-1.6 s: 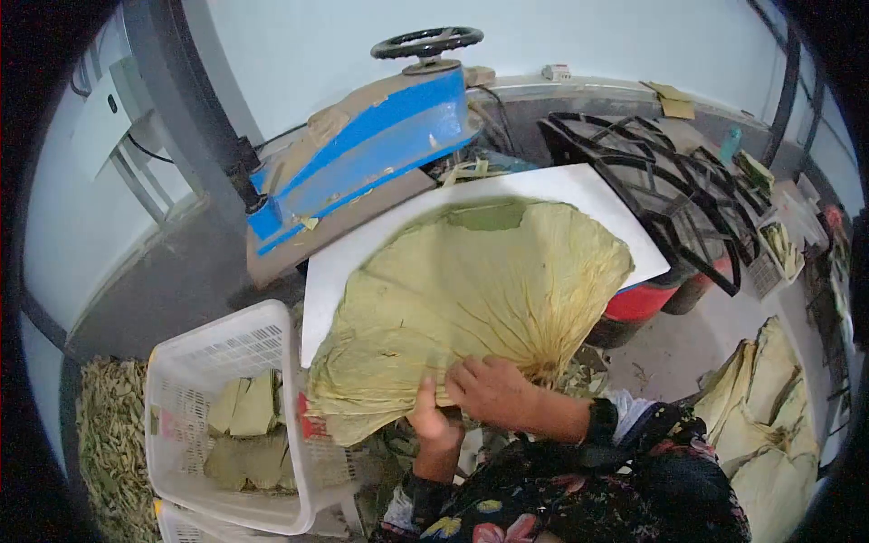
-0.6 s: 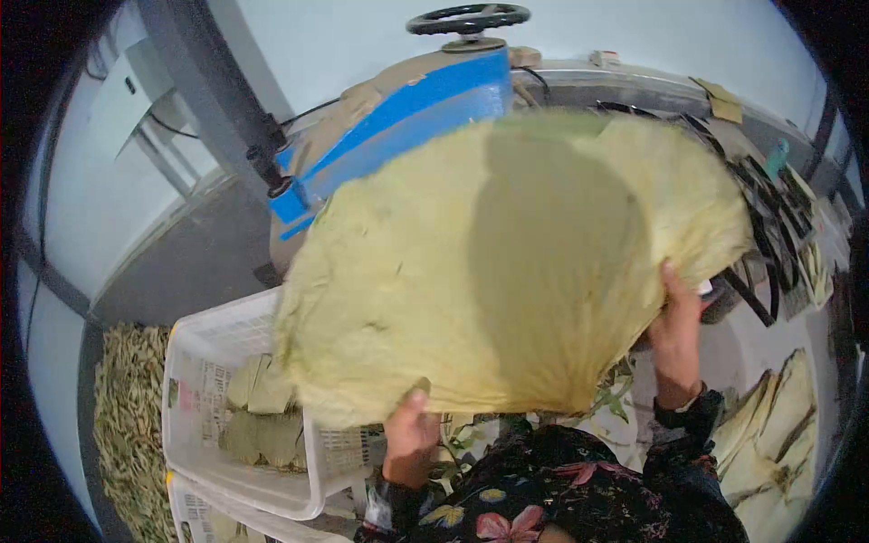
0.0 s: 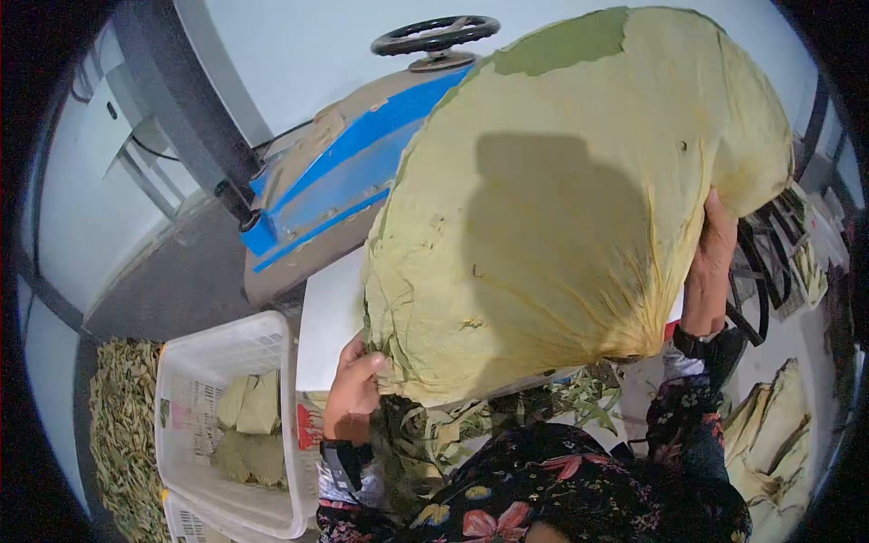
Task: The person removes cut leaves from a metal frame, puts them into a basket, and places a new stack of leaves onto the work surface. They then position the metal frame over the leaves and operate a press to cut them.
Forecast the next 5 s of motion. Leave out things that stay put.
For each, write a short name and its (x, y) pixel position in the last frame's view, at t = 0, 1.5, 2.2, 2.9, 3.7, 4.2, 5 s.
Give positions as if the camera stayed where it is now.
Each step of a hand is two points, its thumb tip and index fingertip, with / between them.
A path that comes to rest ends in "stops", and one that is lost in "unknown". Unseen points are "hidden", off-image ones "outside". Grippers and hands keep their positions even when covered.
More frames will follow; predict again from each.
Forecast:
stack of dried lotus leaves: (563, 217) (507, 254) (486, 278) (509, 257) (453, 287) (446, 283) (496, 270)
fan-shaped black metal cutting frame: (750, 278) (750, 278) (750, 278) (701, 237) (526, 261) (469, 262) (490, 254)
left hand: (381, 356)/(382, 323) (353, 364)/(356, 343) (444, 329)/(423, 290) (513, 376)/(506, 342) (515, 383)/(511, 338) (514, 375)/(507, 342) (516, 373)/(511, 338)
right hand: (709, 189)/(703, 165) (652, 286)/(654, 270) (589, 292)/(601, 277) (717, 254)/(731, 251) (609, 260)/(605, 246) (522, 269)/(520, 259) (520, 264)/(517, 256)

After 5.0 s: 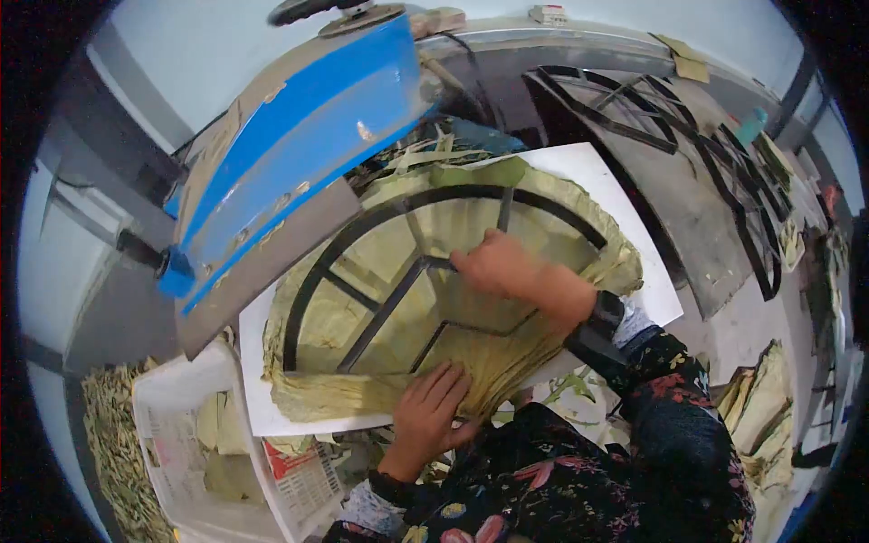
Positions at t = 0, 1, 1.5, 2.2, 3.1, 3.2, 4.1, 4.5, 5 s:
stack of dried lotus leaves: (441, 292) (390, 330) (395, 330) (394, 331) (401, 322) (406, 318) (404, 314) (445, 301) (475, 284)
left hand: (476, 415)/(466, 379) (444, 447)/(442, 435) (420, 426)/(433, 416) (414, 419)/(427, 406) (424, 436)/(417, 417) (427, 433)/(426, 419) (432, 405)/(444, 416) (433, 401)/(437, 402) (537, 350)/(539, 287)
right hand: (473, 274)/(468, 264) (440, 418)/(444, 388) (443, 385)/(448, 378) (437, 406)/(441, 389) (453, 411)/(451, 396) (456, 406)/(453, 391) (446, 393)/(444, 388) (504, 411)/(496, 390) (575, 382)/(577, 362)

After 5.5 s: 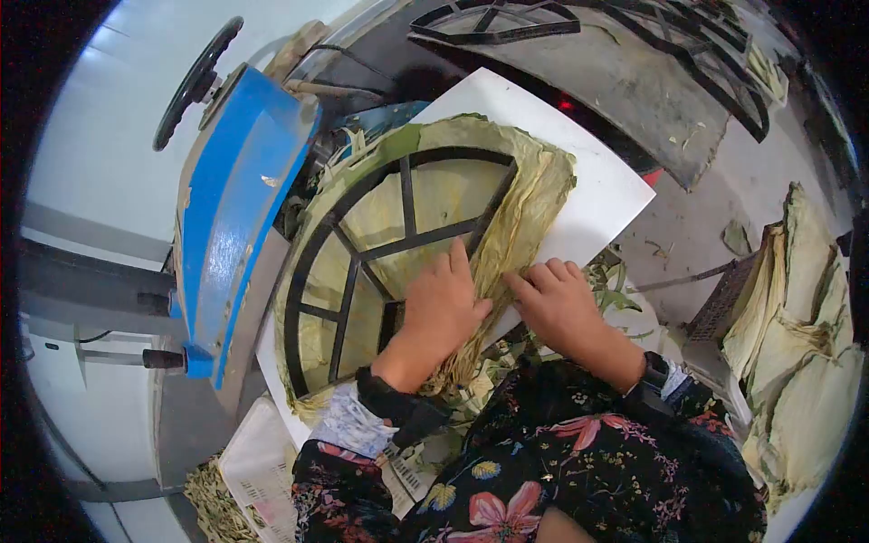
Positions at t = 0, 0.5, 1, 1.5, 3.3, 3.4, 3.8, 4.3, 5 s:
stack of dried lotus leaves: (414, 258) (419, 251) (417, 260) (422, 244) (462, 177) (462, 177) (370, 289) (366, 313) (376, 298)
fan-shaped black metal cutting frame: (373, 255) (371, 256) (376, 261) (375, 263) (418, 234) stops
blue swing arm of the cutting press: (238, 224) (238, 224) (238, 224) (238, 224) (238, 224) (238, 224) (238, 224) (238, 224) (250, 261)
left hand: (481, 295)/(454, 244) (461, 283)/(453, 241) (478, 313)/(464, 253) (480, 303)/(465, 261) unknown
right hand: (530, 303)/(512, 275) (530, 297)/(517, 275) (537, 311)/(526, 287) (522, 319)/(511, 277) unknown

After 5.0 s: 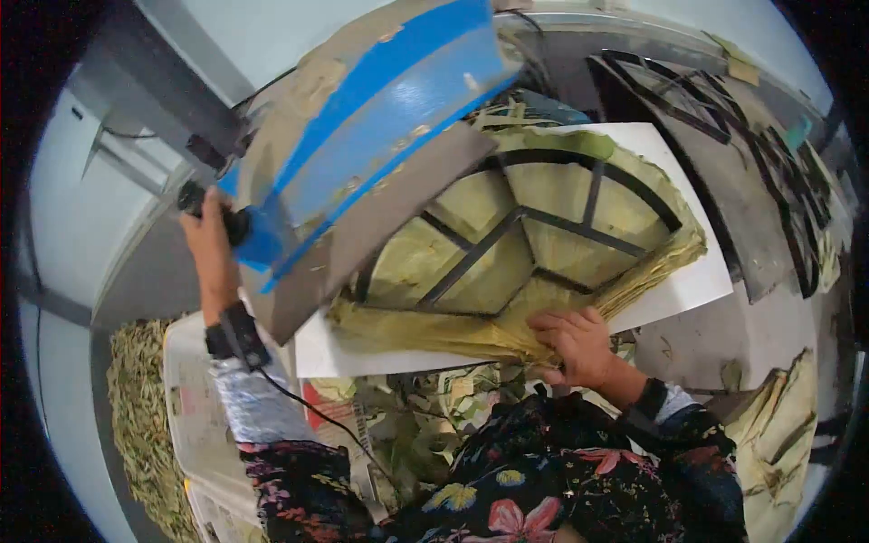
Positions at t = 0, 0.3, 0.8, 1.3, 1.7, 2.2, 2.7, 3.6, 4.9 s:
stack of dried lotus leaves: (516, 244) (653, 232) (653, 232) (653, 232) (653, 232) (653, 232) (653, 232) (653, 232) (520, 244)
blue swing arm of the cutting press: (360, 143) (377, 212) (373, 223) (456, 162) (473, 153) (547, 142) (642, 147) (582, 167) (373, 122)
left hand: (208, 189)/(213, 198) (175, 235)/(202, 214) (188, 201)/(210, 189) (207, 217)/(224, 203) (218, 222)/(234, 209) (208, 220)/(254, 202) (439, 172)/(440, 139) (620, 211)/(608, 166) (473, 339)/(474, 293)
right hand: (538, 374)/(543, 339) (531, 350)/(515, 279) (379, 189)/(349, 205) (406, 226)/(393, 237) (415, 239)/(409, 249) (634, 169)/(587, 193) (758, 123)/(730, 137) (748, 127)/(737, 142) (658, 195)/(669, 183)

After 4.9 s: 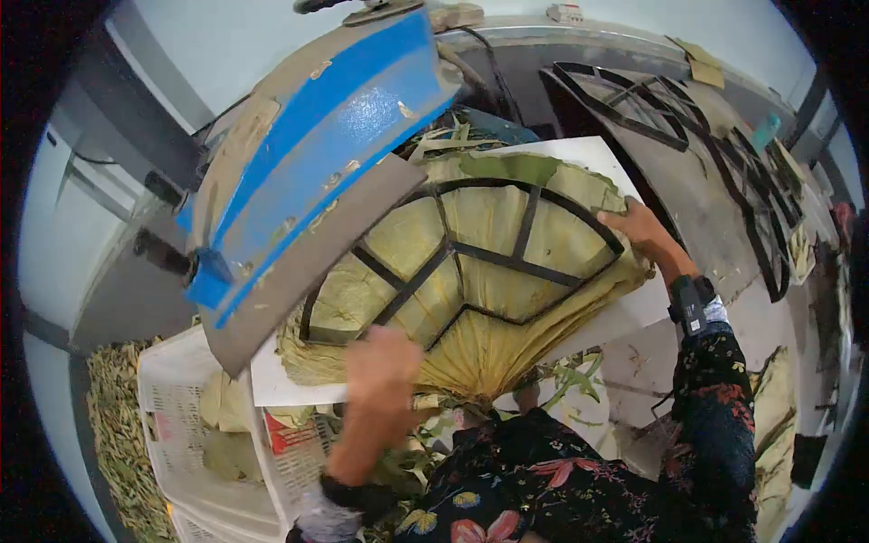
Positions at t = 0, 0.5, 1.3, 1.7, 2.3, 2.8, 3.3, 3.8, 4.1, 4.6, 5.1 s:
stack of dried lotus leaves: (462, 271) (448, 262) (448, 262) (448, 262) (448, 262) (448, 262) (448, 262) (448, 262) (478, 293) (460, 285) (381, 303)
fan-shaped black metal cutting frame: (455, 251) (455, 251) (455, 251) (455, 251) (446, 260) (444, 254) (454, 248) (485, 250) (632, 215) (696, 217) (607, 217)
large arc of leaf trimmings: hidden (509, 155) (346, 444) (373, 459) hidden hidden hidden hidden hidden hidden hidden
strip of leaf stem trimmings: hidden (463, 349) (454, 395) (454, 395) (413, 379) (408, 480) hidden hidden hidden hidden hidden
left hand: (403, 375)/(398, 333) (402, 396)/(402, 372) outside/(398, 534) (469, 520)/(447, 510) (492, 388)/(488, 368) (435, 531)/(432, 521) (415, 290)/(433, 256) (462, 331)/(490, 296) (553, 382)/(559, 341) (548, 330)/(546, 309) (368, 367)/(369, 357)
right hand: (603, 215)/(617, 200) (591, 185)/(582, 142) outside (454, 419)/(427, 409) (441, 310)/(421, 278) (471, 292)/(450, 255) (493, 267)/(492, 252) (526, 281)/(530, 266) (672, 260)/(678, 246) (719, 247)/(725, 240) (563, 206)/(553, 170)

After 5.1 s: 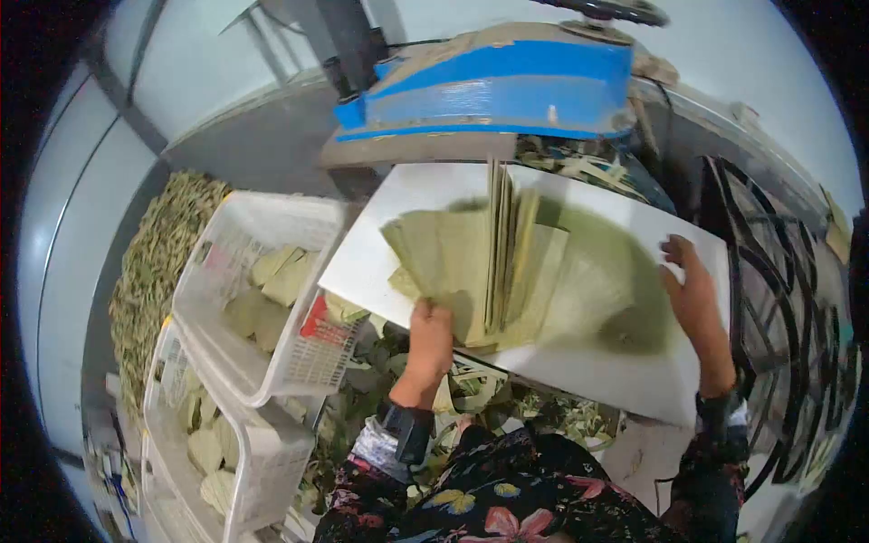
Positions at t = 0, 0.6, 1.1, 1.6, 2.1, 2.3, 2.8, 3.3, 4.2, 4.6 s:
stack of dried lotus leaves: (482, 265) (459, 283) (407, 316) (195, 264) (208, 279) hidden hidden hidden hidden hidden
left hand: (442, 303)/(448, 298) (430, 361)/(446, 358) (359, 342)/(367, 317) (189, 285)/(189, 277) (197, 271)/(195, 266) (261, 262)/(265, 242) (447, 412)/(459, 409) outside/(532, 540) outside outside
right hand: (665, 272)/(673, 239) (529, 156)/(523, 174) (478, 311)/(493, 283) (473, 314)/(469, 280) (468, 316)/(470, 283) (415, 309)/(427, 285) outside outside unknown

